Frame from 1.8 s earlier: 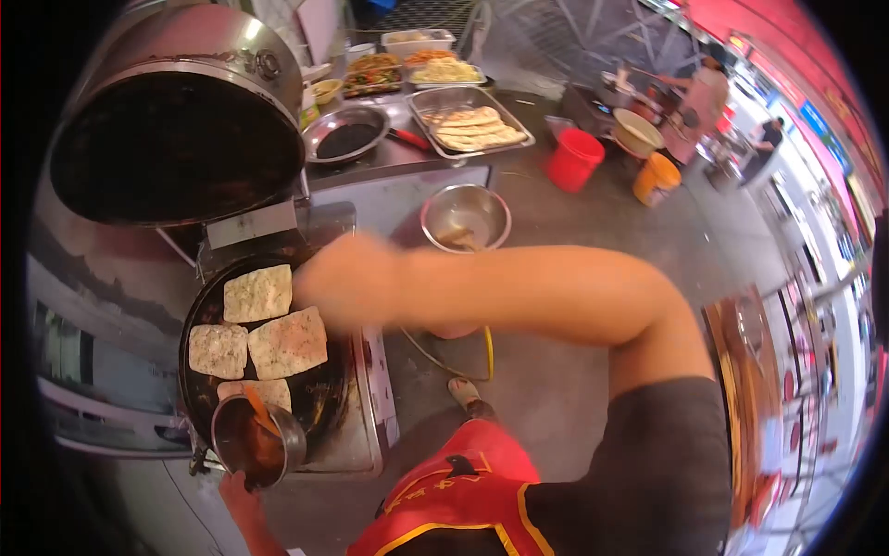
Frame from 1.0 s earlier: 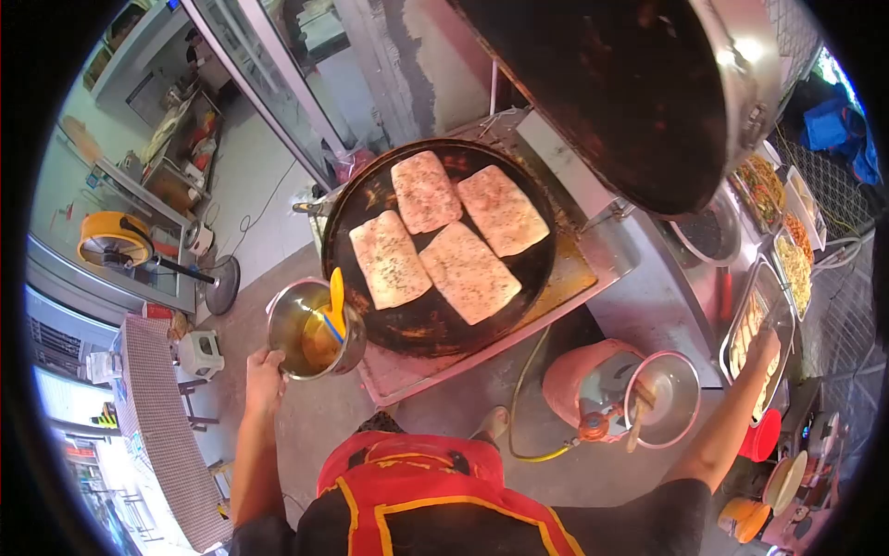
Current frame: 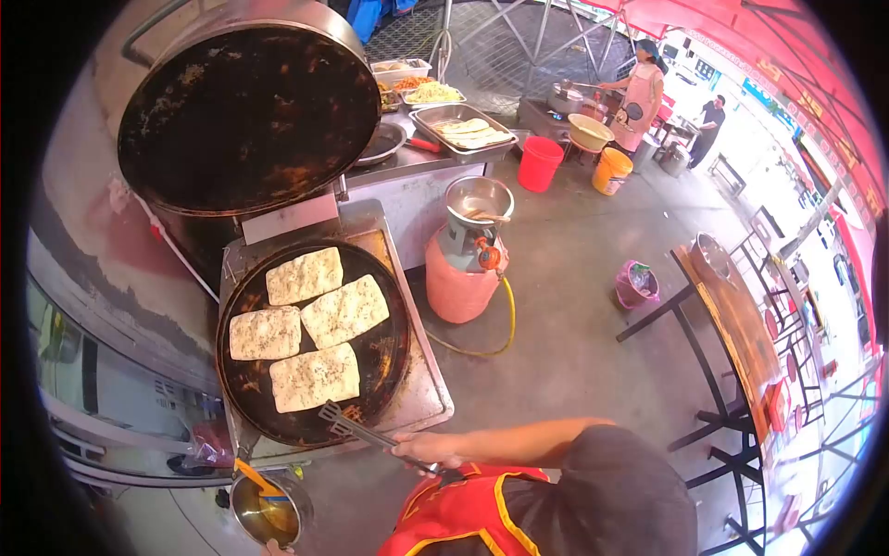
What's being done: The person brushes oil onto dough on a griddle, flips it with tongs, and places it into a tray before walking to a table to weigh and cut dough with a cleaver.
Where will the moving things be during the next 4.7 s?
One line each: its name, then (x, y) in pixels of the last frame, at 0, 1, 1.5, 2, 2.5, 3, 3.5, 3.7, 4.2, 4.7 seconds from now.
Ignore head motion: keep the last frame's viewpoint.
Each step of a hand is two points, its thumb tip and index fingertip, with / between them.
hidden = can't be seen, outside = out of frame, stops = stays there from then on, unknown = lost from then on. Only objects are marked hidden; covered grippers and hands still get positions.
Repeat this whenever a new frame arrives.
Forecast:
steel oil pot: (271, 507) (190, 473) (192, 471) (190, 476) (189, 482) (192, 494) (188, 507) (187, 501) (189, 498) (198, 498)
orange basting brush with blue band: (264, 486) (165, 468) (166, 467) (163, 465) (153, 459) (152, 474) (146, 487) (147, 484) (147, 470) (152, 463)
metal tongs: (375, 436) (311, 433) (303, 443) (360, 397) (352, 340) (269, 395) (254, 357) (257, 398) (306, 323) (284, 287)
rectangular flatbread: (314, 377) (317, 375) (318, 381) (330, 389) stops
rectangular flatbread: (344, 311) (344, 311) (344, 311) (344, 311) (355, 273) (349, 319) stops
rectangular flatbread: (264, 334) (264, 334) (264, 334) (264, 334) (264, 334) (264, 334) (255, 304) (247, 346) (265, 348) (265, 348)
rectangular flatbread: (304, 275) (304, 275) (304, 275) (304, 275) (304, 275) (304, 275) (304, 275) (304, 275) (304, 275) (291, 247)
left hand: (278, 535)/(272, 531) (181, 493)/(184, 490) (184, 491)/(187, 491) (182, 498)/(185, 497) (183, 505)/(187, 509) (190, 519)/(194, 521) (188, 531)/(192, 529) (186, 525)/(191, 525) (186, 522)/(190, 523) (197, 525)/(202, 526)
right hand: (394, 449)/(388, 450) (322, 460)/(323, 465) (338, 490)/(333, 464) (374, 416)/(380, 419) (362, 376)/(365, 352) (289, 414)/(296, 421) (274, 406)/(277, 384) (277, 414)/(270, 387) (313, 338)/(316, 345) (303, 330)/(305, 305)

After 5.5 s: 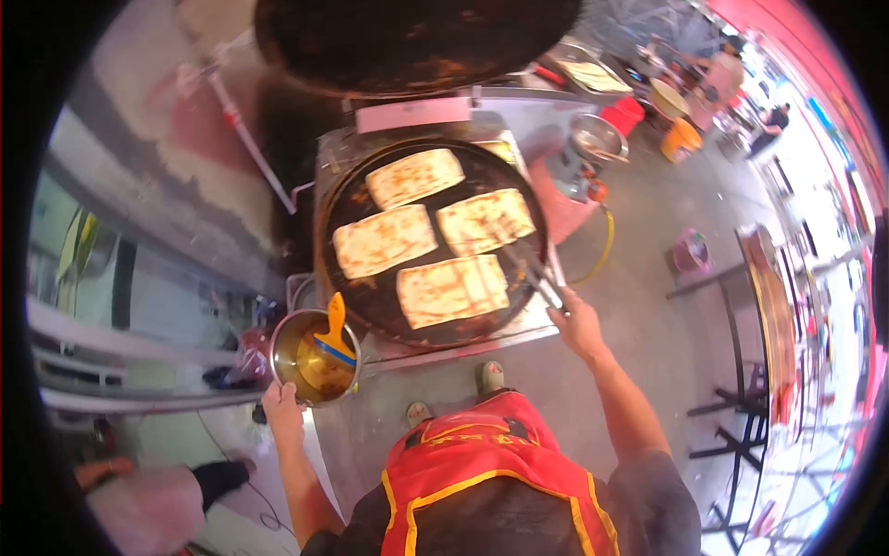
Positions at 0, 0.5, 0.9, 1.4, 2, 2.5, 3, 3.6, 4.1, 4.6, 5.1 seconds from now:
steel oil pot: (315, 357) (424, 308) (463, 291) (481, 268) (544, 213) (558, 225) (511, 265) (458, 291) (360, 324) (283, 320) (266, 326)
orange basting brush with blue band: (335, 336) (431, 279) (466, 265) (471, 243) (539, 193) (587, 223) (544, 221) (509, 205) (433, 205) (405, 175) (355, 185)
metal tongs: (535, 271) (600, 213) (646, 161) (607, 78) (592, 74) (592, 74) (592, 74) (592, 74) hidden hidden hidden
left hand: (290, 386)/(295, 381) (403, 345)/(402, 341) (444, 326)/(442, 324) (485, 301)/(479, 302) (557, 238)/(553, 240) (564, 254)/(561, 262) (493, 296)/(491, 298) (437, 321)/(437, 320) (347, 358)/(350, 354) (263, 346)/(268, 340) (249, 349)/(254, 343)
right hand: (551, 312)/(561, 289) (617, 247)/(620, 232) (653, 194)/(656, 190) (614, 103)/(620, 101) (580, 113)/(568, 102) (592, 219)/(580, 215) (548, 212)/(544, 221) (527, 191)/(521, 201) (448, 191)/(450, 208) (422, 158)/(422, 169) (359, 185)/(363, 182)

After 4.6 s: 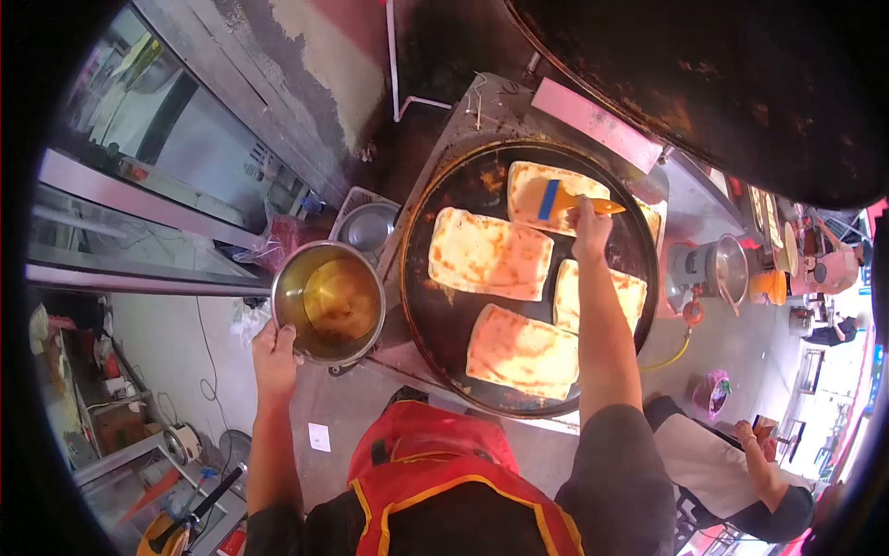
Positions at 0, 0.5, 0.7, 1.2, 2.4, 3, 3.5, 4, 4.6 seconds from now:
steel oil pot: (328, 302) (304, 298) (306, 296) (290, 300) (337, 280) (350, 278) (356, 296) (382, 301) (445, 328)
orange basting brush with blue band: (563, 202) (504, 179) (499, 229) (403, 245) (533, 369) (584, 370) (555, 277) (655, 337) (602, 325)
left hand: (290, 325)/(299, 317) (270, 320)/(280, 314) (272, 319)/(281, 314) (256, 321)/(266, 319) (294, 293)/(300, 290) (304, 291)/(312, 287) (313, 308)/(321, 307) (337, 315)/(344, 309) (395, 353)/(401, 342)
right hand: (593, 199)/(585, 210) (510, 184)/(515, 182) (525, 219)/(520, 235) (416, 257)/(419, 251) (541, 384)/(541, 375) (606, 375)/(598, 380) (560, 286)/(566, 279) (666, 335)/(656, 340) (593, 344)/(603, 329)

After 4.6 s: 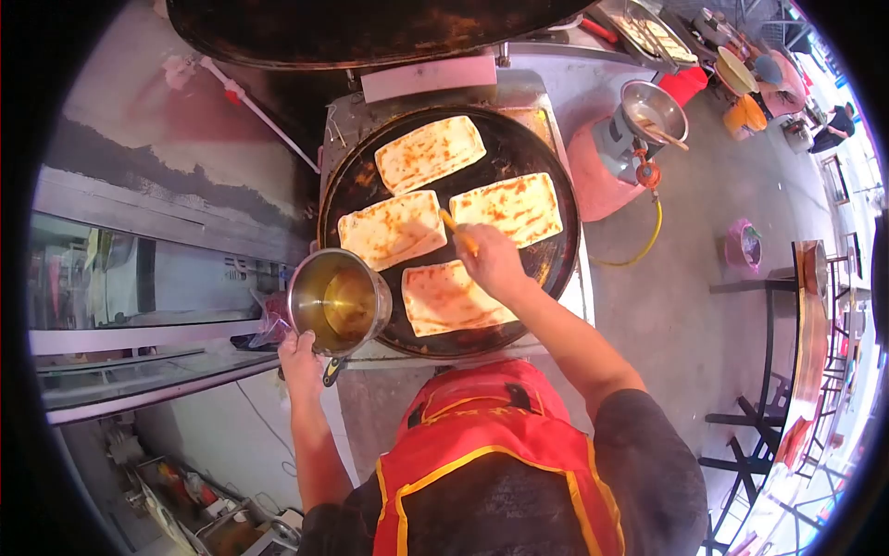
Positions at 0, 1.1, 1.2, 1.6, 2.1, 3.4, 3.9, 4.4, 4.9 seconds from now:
steel oil pot: (339, 302) (366, 414) (369, 424) (346, 441) (313, 466) (227, 522) (195, 520) (182, 525) (190, 539)
orange basting brush with blue band: (457, 232) (371, 377) (365, 388) (334, 413) (298, 458) (219, 519) (190, 520) (181, 528) (190, 542)
round metal griddle lid: (368, 28) outside outside (361, 66) (384, 315) hidden hidden hidden hidden

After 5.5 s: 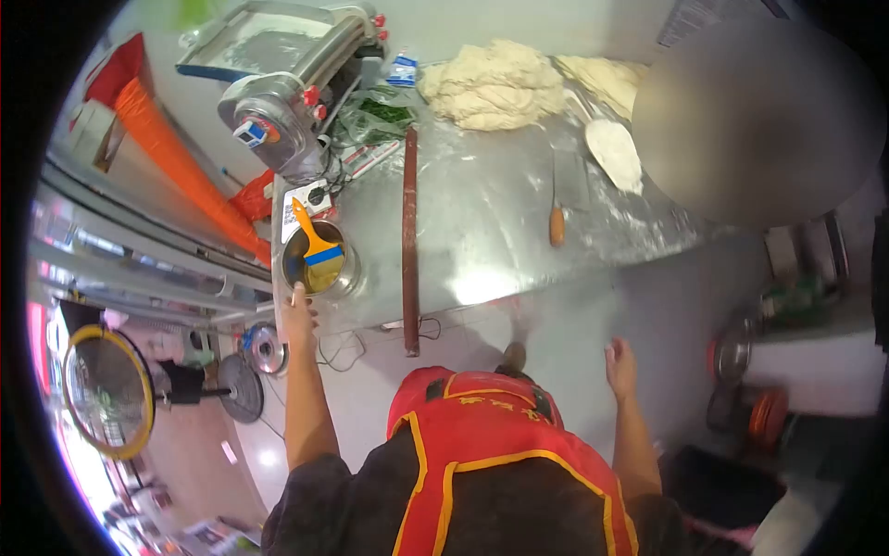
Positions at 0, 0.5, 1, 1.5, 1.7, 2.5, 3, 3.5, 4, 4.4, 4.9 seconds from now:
long wooden rolling pin: (411, 239) (409, 215) (392, 225) (387, 237) stops
cleaver with wooden handle: (567, 192) (567, 184) (572, 186) (602, 175) (618, 182) (596, 146) (537, 140) (498, 168) (500, 154) (513, 150) (522, 152)
left hand: (305, 284)/(308, 294) (418, 281)/(399, 269) (394, 274)/(374, 257) (462, 152)/(453, 150) (464, 135)/(456, 133) (486, 111)/(480, 112) (495, 113)/(529, 109) (488, 133)/(511, 121) (499, 141)/(518, 135) (494, 145)/(520, 148) (480, 137)/(512, 142)
right hand: (609, 346)/(616, 339) (549, 224)/(562, 210) (558, 223)/(569, 218) (619, 216)/(624, 210) (635, 226)/(639, 220) (621, 192)/(625, 191) (587, 171)/(578, 147) (558, 180)/(543, 156) (552, 169)/(540, 150) (560, 172)/(550, 158) (564, 173)/(554, 160)

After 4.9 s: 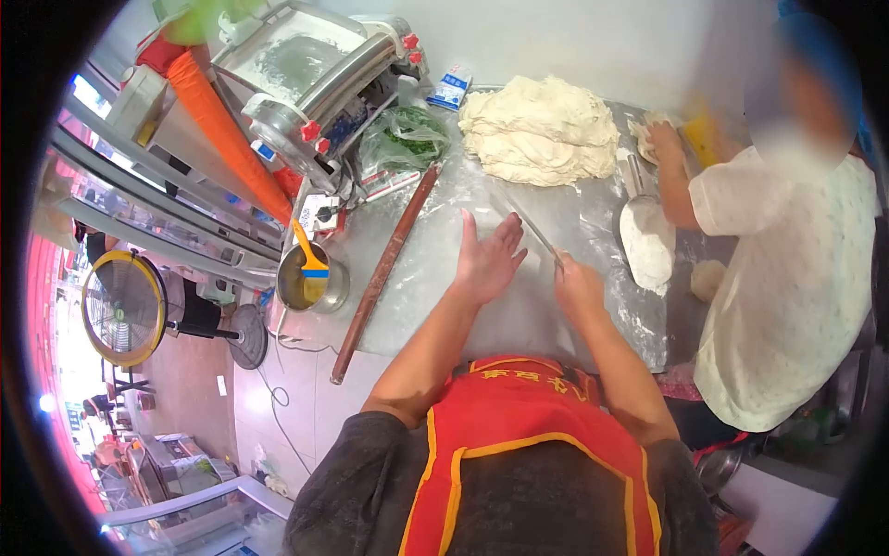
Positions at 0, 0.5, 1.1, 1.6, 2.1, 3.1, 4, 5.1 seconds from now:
cleaver with wooden handle: (529, 227) (478, 262) (501, 245) (499, 244) (537, 236) (573, 234) (490, 249) (517, 218)
left hand: (464, 213)/(514, 217) (513, 258)/(510, 208) (525, 300)/(518, 221) (530, 302)/(519, 221) (532, 286)/(543, 246) (494, 216)/(496, 210) (469, 223)/(508, 217) (437, 279)/(418, 264)
right hand: (560, 269)/(555, 249) (542, 298)/(528, 266) (554, 287)/(545, 259) (551, 286)/(545, 259) (572, 274)/(568, 250) (590, 285)/(591, 266) (537, 291)/(531, 269) (556, 233)/(552, 215)

